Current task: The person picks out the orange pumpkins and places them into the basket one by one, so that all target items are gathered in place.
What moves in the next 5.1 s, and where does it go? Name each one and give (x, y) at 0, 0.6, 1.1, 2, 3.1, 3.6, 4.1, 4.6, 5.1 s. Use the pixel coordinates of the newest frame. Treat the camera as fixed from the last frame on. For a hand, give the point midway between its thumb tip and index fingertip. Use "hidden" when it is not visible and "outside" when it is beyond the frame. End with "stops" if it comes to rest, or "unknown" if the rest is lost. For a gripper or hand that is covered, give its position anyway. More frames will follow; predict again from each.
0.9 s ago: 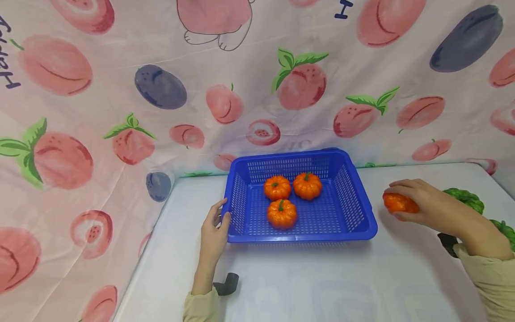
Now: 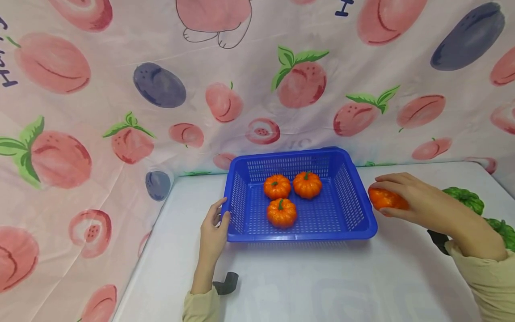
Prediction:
small orange pumpkin: (388, 198) (376, 192) (368, 190) (348, 189) (329, 195) (325, 198) (322, 201) (320, 204) (318, 207)
right hand: (377, 200) (366, 195) (357, 193) (339, 194) (320, 197) (316, 199) (312, 201) (309, 204) (307, 206)

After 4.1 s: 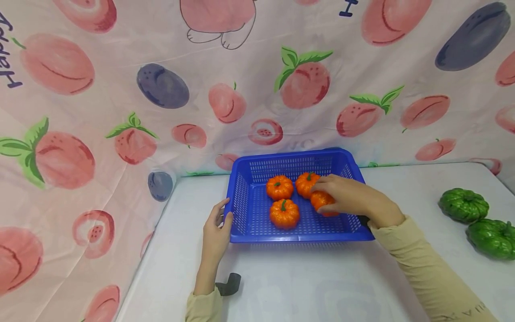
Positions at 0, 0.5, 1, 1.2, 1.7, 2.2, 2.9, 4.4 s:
small orange pumpkin: (325, 202) (323, 205) (321, 207) stops
right hand: (315, 202) (312, 205) (310, 207) (309, 207) (309, 208) (309, 208) (313, 206) (331, 193)

